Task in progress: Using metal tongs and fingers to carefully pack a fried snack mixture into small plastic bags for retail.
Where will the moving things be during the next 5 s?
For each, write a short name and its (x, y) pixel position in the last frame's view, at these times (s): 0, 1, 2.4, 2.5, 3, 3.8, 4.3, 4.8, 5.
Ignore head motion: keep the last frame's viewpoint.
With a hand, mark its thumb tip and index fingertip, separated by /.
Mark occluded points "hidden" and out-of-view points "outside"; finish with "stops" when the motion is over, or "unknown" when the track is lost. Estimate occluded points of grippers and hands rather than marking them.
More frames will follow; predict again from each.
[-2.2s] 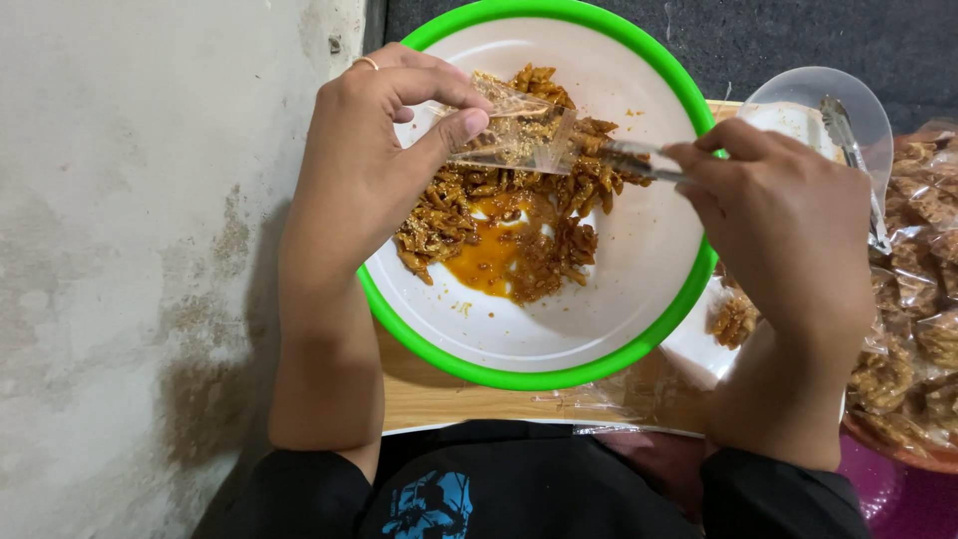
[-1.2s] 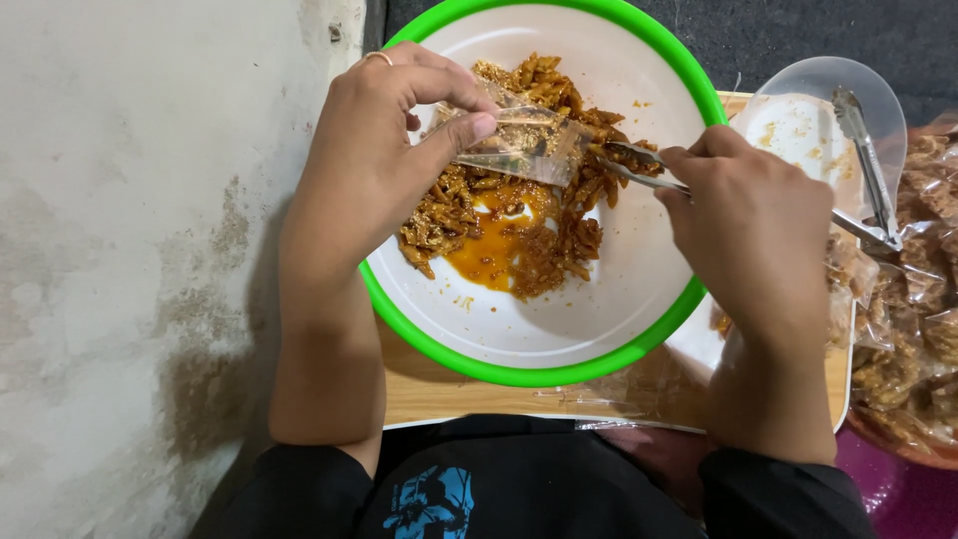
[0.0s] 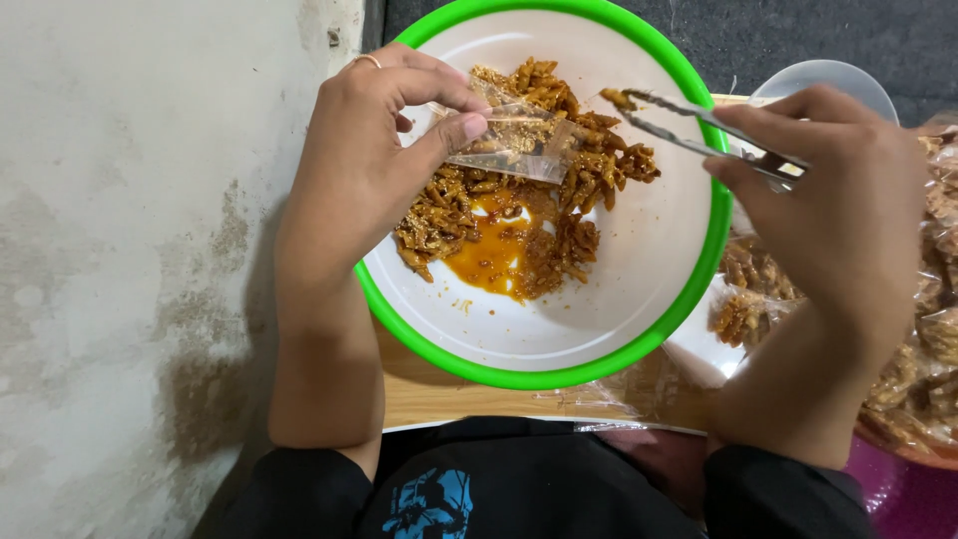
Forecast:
metal tongs: (716, 136) (693, 168) (646, 169) (648, 169) (659, 164) (680, 165) (584, 218) (533, 241) (535, 239)
small clear plastic bag: (509, 139) (507, 132) (546, 138) (547, 139) (550, 132) (536, 103) (522, 101) (534, 97) (536, 92)
fried snack piece: (617, 100) (564, 137) (502, 141) (498, 141) (516, 138) hidden hidden hidden hidden
left hand: (492, 119)/(492, 114) (490, 113)/(491, 110) (535, 148)/(549, 114) (540, 161)/(549, 112) (534, 156)/(550, 100) (516, 121)/(517, 66) (488, 100)/(498, 81) (503, 95)/(513, 76) (503, 96)/(516, 75)
right hand: (712, 158)/(718, 103) (695, 202)/(690, 137) (629, 166)/(625, 156) (632, 170)/(628, 154) (653, 177)/(663, 146) (681, 176)/(692, 147) (583, 235)/(565, 205) (555, 236)/(544, 244) (560, 232)/(553, 248)

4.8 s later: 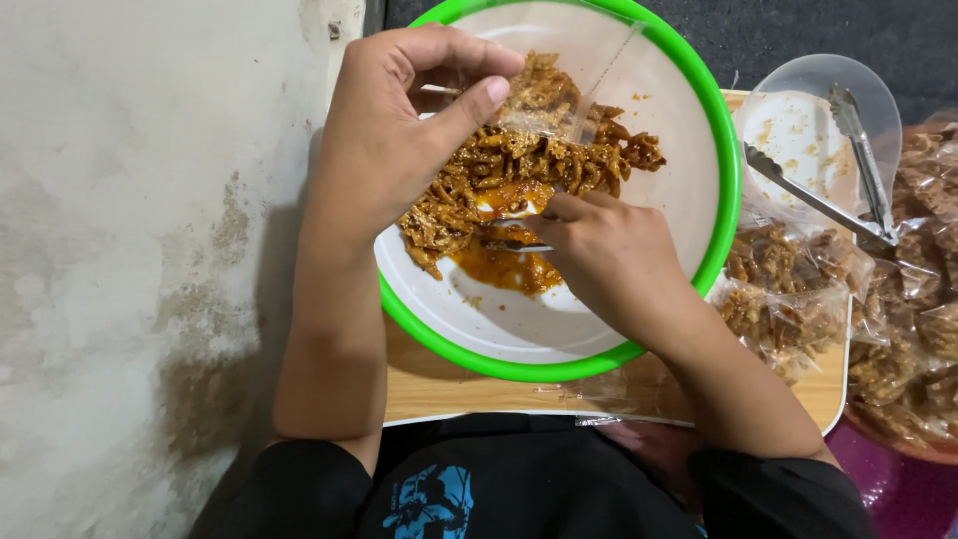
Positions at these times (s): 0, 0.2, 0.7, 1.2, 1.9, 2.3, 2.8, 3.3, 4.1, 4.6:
metal tongs: (536, 235) (538, 233) (566, 225) (545, 233) (667, 137) (706, 138) (758, 127) (676, 137) (677, 152) (683, 169)
small clear plastic bag: (542, 87) (543, 82) (531, 73) (531, 70) (529, 69) (525, 67) (523, 60) (517, 58) (520, 60) (524, 69)
fried snack piece: hidden hidden hidden hidden (601, 112) (621, 104) (636, 81) (595, 115) hidden hidden
left hand: (510, 85)/(521, 66) (510, 86)/(523, 64) (497, 81)/(510, 60) (499, 78)/(509, 55) (496, 78)/(507, 56) (493, 83)/(503, 49) (489, 74)/(492, 24) (481, 58)/(485, 51) (478, 53)/(480, 8) (488, 68)/(485, 9)
right hand: (558, 230)/(547, 239) (563, 226)/(556, 243) (574, 234)/(561, 219) (567, 235)/(550, 230) (657, 147)/(657, 118) (702, 152)/(714, 115) (747, 147)/(760, 96) (671, 154)/(673, 120) (675, 168)/(675, 135) (680, 190)/(684, 149)

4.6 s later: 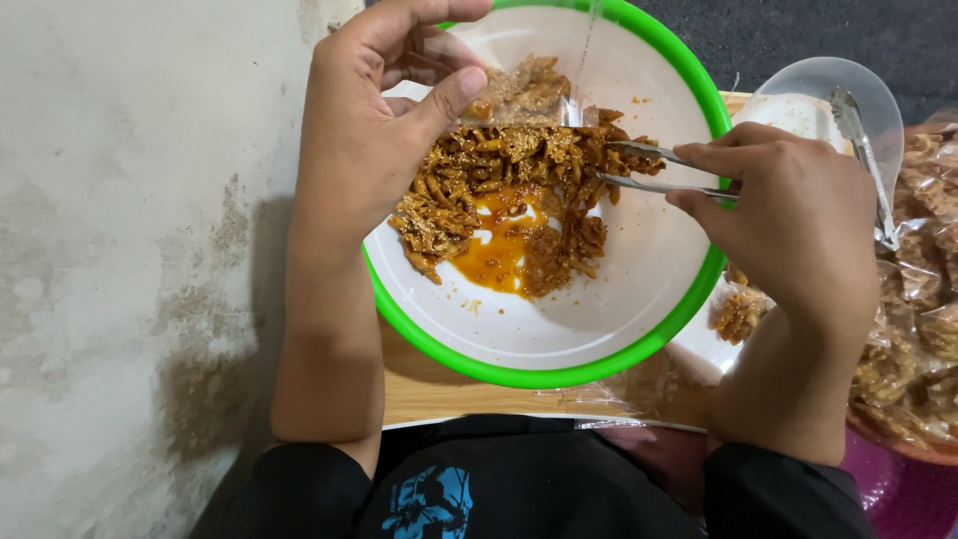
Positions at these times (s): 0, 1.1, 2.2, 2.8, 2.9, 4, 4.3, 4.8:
metal tongs: (681, 171) (704, 156) (684, 163) (786, 108) (745, 116) (706, 130) (674, 131) (650, 139)
small clear plastic bag: (521, 72) (525, 75) (523, 69) (522, 71) (524, 75) (561, 98) (565, 95) (565, 111)
fried snack piece: hidden hidden hidden (660, 47) (621, 65) (555, 112) (535, 111) (507, 120)
left hand: (486, 71)/(482, 12) (489, 79)/(499, 64) (494, 56)/(498, 43) (488, 58)/(492, 50) (489, 59)/(494, 52) (527, 111)/(532, 43) (533, 126)/(536, 46) (536, 144)/outside
right hand: (678, 192)/(682, 151) (696, 168)/(706, 135) (675, 172)/(681, 147) (797, 143)/(823, 85) (762, 148)/(785, 88) (688, 161)/(718, 110) (663, 164)/(694, 114) (641, 160)/(665, 131)

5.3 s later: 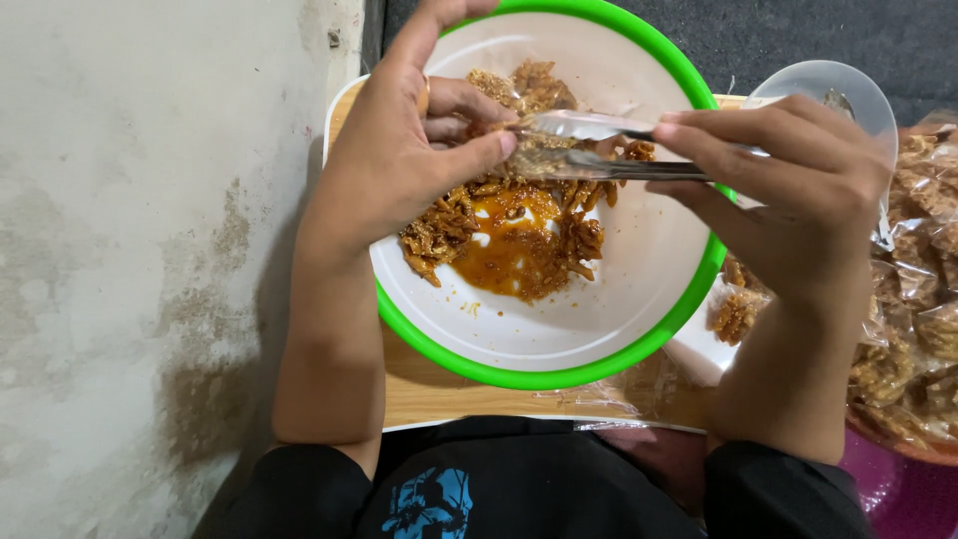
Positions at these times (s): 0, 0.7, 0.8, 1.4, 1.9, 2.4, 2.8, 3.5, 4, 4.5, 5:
metal tongs: (647, 151) (671, 135) (698, 125) (666, 144) (647, 149) (666, 149) (665, 149) (676, 165) (581, 168) (596, 156) (739, 137)
small clear plastic bag: (554, 123) (548, 105) (530, 90) (509, 70) (512, 75) (515, 76) (520, 78) (491, 93) (493, 87) (494, 81) (500, 83)
fried snack piece: (488, 129) (474, 117) (460, 108) (446, 81) (445, 82) (450, 83) (461, 85) (436, 106) (437, 86) hidden hidden
left hand: (515, 144)/(501, 14) (508, 130)/(491, 15) (499, 116)/(471, 12) (479, 78)/outside (479, 81)/outside (480, 82)/outside (491, 83)/outside (468, 108)/(418, 16) (467, 93)/outside (453, 76)/outside (462, 84)/outside
right hand: (642, 171)/(661, 137) (675, 143)/(693, 124) (702, 137)/(724, 113) (664, 156)/(665, 132) (649, 159)/(654, 137) (660, 158)/(669, 131) (666, 159)/(670, 132) (671, 177)/(681, 150) (582, 176)/(579, 164) (598, 168)/(600, 151) (742, 153)/(759, 112)

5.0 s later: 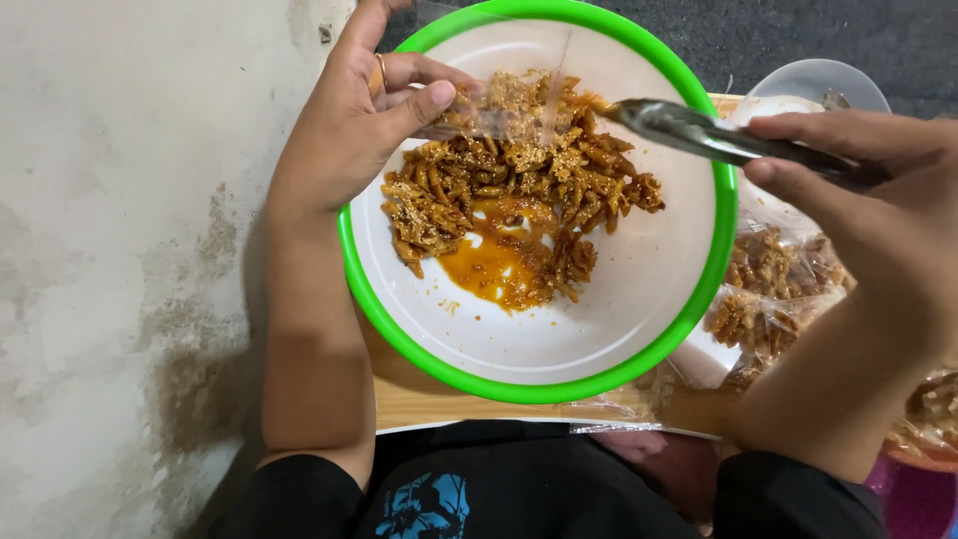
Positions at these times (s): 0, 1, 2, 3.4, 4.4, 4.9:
metal tongs: (741, 144) (633, 147) (689, 145) (680, 172) (667, 172) (675, 159)
small clear plastic bag: (494, 87) (508, 118) (476, 94) (475, 92) (483, 95) (487, 90)
fried snack piece: (593, 105) (490, 116) (430, 118) (432, 124) (440, 119) (443, 114)
left hand: (454, 89)/outside (479, 130)/(485, 30) (459, 92)/(452, 81) (457, 85)/(454, 69) (460, 88)/(460, 70) (461, 104)/(465, 67)
right hand: (744, 161)/(761, 118) (623, 174)/(641, 128) (669, 177)/(693, 128) (670, 180)/(677, 152) (666, 190)/(669, 157) (667, 179)/(681, 137)

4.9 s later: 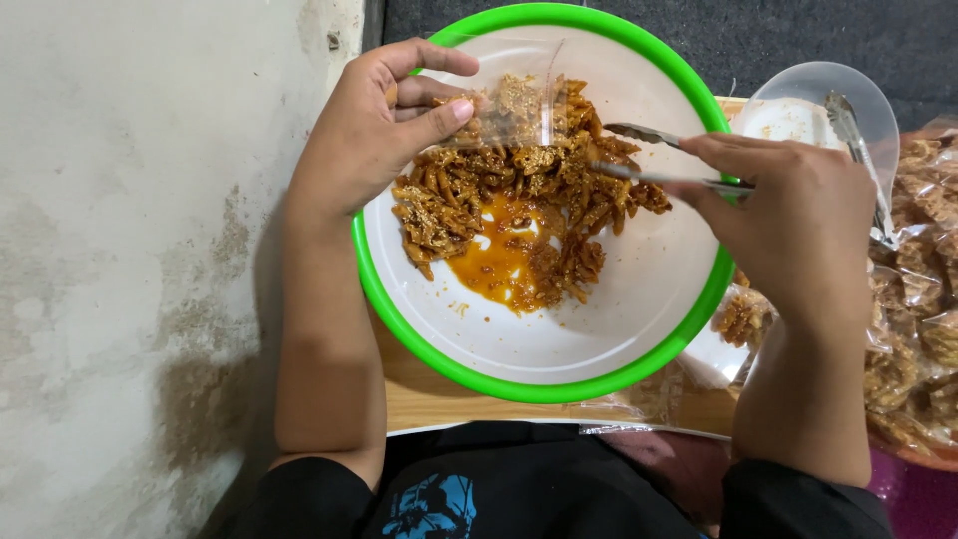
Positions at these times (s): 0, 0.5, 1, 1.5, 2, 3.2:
metal tongs: (681, 163) (685, 153) (680, 148) (698, 185) stops
right hand: (673, 183)/(686, 142) (679, 168)/(690, 137) (674, 162)/(681, 128) (698, 195)/(704, 173) stops

